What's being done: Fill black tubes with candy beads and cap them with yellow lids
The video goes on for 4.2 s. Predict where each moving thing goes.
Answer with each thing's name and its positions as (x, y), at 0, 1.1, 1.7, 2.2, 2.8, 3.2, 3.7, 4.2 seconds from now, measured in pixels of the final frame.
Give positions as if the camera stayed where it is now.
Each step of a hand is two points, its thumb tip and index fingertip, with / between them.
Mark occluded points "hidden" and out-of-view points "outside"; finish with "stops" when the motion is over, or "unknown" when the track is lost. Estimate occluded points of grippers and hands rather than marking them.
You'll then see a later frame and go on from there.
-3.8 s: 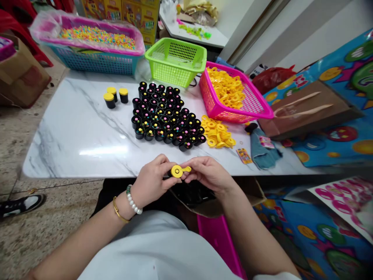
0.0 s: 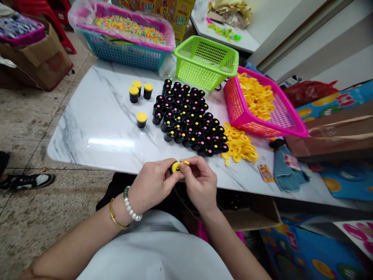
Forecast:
black tube with candy: (173, 169) (174, 171) (172, 169) (171, 167) (170, 170) (171, 172) (172, 173) (125, 136)
yellow lid: (176, 167) (178, 169) (178, 170) (175, 165) (174, 168) (176, 173) (177, 170) (128, 130)
left hand: (180, 172)/(180, 171) (176, 172)/(178, 168) (178, 166)/(180, 172) (175, 171)/(177, 164) (170, 173)/(178, 162) (173, 176)/(179, 169) (174, 175)/(175, 169) (134, 138)/(128, 135)
right hand: (180, 161)/(183, 165) (179, 159)/(184, 166) (179, 160)/(184, 167) (176, 166)/(179, 163) (175, 170)/(178, 162) (172, 171)/(178, 167) (171, 171)/(174, 169) (188, 178)/(180, 168)

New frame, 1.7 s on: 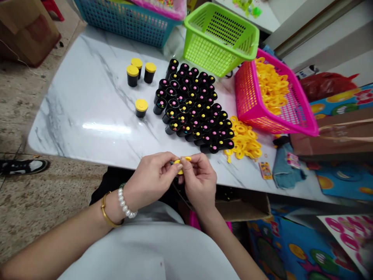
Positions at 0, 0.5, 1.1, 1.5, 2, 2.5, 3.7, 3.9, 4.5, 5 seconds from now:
black tube with candy: (172, 164) (171, 163) (170, 166) (171, 168) (172, 168) (121, 126) (161, 160) (165, 163) (157, 162) (154, 167)
yellow lid: (180, 167) (176, 163) (175, 167) (177, 172) (178, 167) (124, 121) (165, 156) (168, 158) (160, 158) (158, 168)
left hand: (179, 163)/(180, 169) (175, 167)/(178, 160) (170, 169)/(180, 158) (172, 172)/(180, 165) (173, 170)/(176, 164) (131, 129)/(125, 126) (161, 161)/(162, 153) (157, 165)/(164, 147) (159, 166)/(160, 155) (161, 169)/(161, 164)
right hand: (181, 156)/(186, 163) (177, 164)/(180, 159) (176, 168)/(180, 158) (173, 169)/(179, 163) (171, 168)/(175, 165) (190, 177)/(181, 164) (173, 162)/(171, 159) (171, 164)/(168, 156) (169, 156)/(167, 157) (154, 165)/(162, 159)

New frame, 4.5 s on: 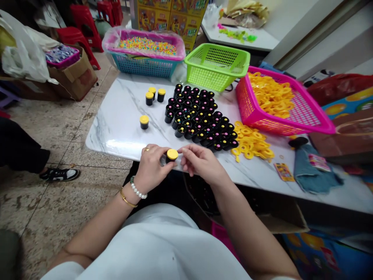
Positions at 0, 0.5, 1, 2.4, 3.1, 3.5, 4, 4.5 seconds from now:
black tube with candy: (144, 125) (144, 125) (144, 125) (155, 98) stops
yellow lid: (144, 119) (144, 119) (144, 119) (156, 94) (154, 97) stops
black tube with candy: (170, 159) (168, 162) (170, 161) (152, 108) stops
yellow lid: (173, 154) (172, 160) (173, 160) (153, 102) stops
black tube with candy: hidden hidden hidden hidden (176, 128) (193, 158) (189, 160) (191, 163)
yellow lid: hidden hidden hidden hidden (218, 170) (199, 164) (194, 160) (197, 165)
left hand: (172, 162)/(172, 153) (173, 164)/(174, 161) (173, 166)/(174, 163) (160, 108)/(147, 102) (185, 134)/(179, 129) (194, 163)/(195, 153) (197, 168)/(194, 162) (197, 169)/(197, 162)
right hand: (179, 150)/(178, 154) (167, 156)/(174, 156) (167, 157)/(175, 157) (250, 169)/(245, 167) (214, 181)/(218, 175) (207, 159)/(205, 159) (195, 152)/(197, 157) (201, 157)/(200, 160)

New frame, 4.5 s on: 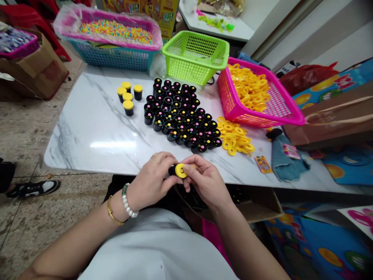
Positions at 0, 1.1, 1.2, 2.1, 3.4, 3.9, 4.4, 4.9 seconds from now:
black tube with candy: (173, 170) (169, 205) (168, 205) hidden (129, 135) stops
yellow lid: (181, 170) (174, 208) (173, 206) (181, 194) (127, 129) stops
black tube with candy: hidden hidden hidden hidden (161, 131) (163, 148) (168, 164) (165, 165)
yellow lid: hidden hidden hidden hidden (229, 176) (203, 179) (174, 163) (170, 163)
left hand: (180, 176)/(179, 169) (188, 214)/(171, 205) (182, 207)/(170, 207) (180, 189)/(181, 205) (173, 144)/(164, 137) (164, 150)/(163, 146) (168, 168)/(177, 160) (168, 169)/(175, 160)
right hand: (182, 165)/(182, 166) (180, 205)/(182, 204) (176, 203)/(179, 202) (175, 194)/(176, 189) (229, 173)/(229, 171) (204, 179)/(201, 173) (175, 161)/(173, 156) (172, 161)/(171, 156)

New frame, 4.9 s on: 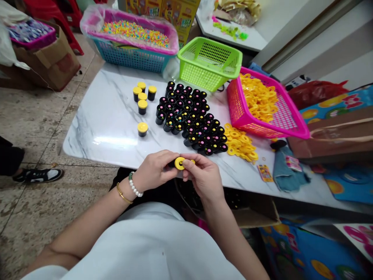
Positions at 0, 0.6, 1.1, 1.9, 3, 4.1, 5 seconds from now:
yellow lid: (142, 127) (142, 127) (142, 127) (142, 127) (142, 127) (142, 127) (124, 101)
black tube with candy: (174, 163) (173, 163) (170, 161) (159, 165) (182, 193) (153, 175) hidden
yellow lid: (180, 163) (183, 163) (179, 160) (169, 168) (189, 188) (160, 170) hidden
left hand: (177, 167)/(184, 160) (175, 167)/(182, 159) (174, 165)/(182, 158) (163, 165)/(168, 162) (192, 196)/(202, 183) (160, 178)/(164, 169) (132, 107)/(125, 102)
right hand: (183, 160)/(181, 156) (187, 158)/(186, 159) (182, 156)/(183, 157) (172, 166)/(170, 167) (195, 189)/(169, 183) (169, 169)/(155, 176) (253, 182)/(238, 173)

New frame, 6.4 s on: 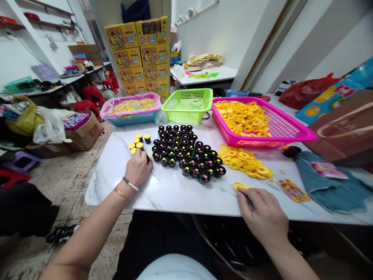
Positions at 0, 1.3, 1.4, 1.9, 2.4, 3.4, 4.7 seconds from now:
black tube with candy: (149, 159) (153, 170) (159, 186) (164, 201) (166, 202) (168, 203) (170, 202)
yellow lid: (240, 187) (211, 207) (200, 204) (166, 199) (168, 201) stops
left hand: (149, 160)/(146, 157) (154, 174)/(152, 169) (158, 190)/(157, 182) (165, 205)/(171, 198) (166, 194)/(168, 204) (170, 207)/(172, 207) (173, 207)/(170, 202)
right hand: (239, 192)/(239, 190) (212, 208)/(208, 208) (200, 203)/(197, 205) (164, 199)/(171, 196) (163, 196)/(172, 197) (166, 196)/(171, 196) (165, 201)/(172, 196)

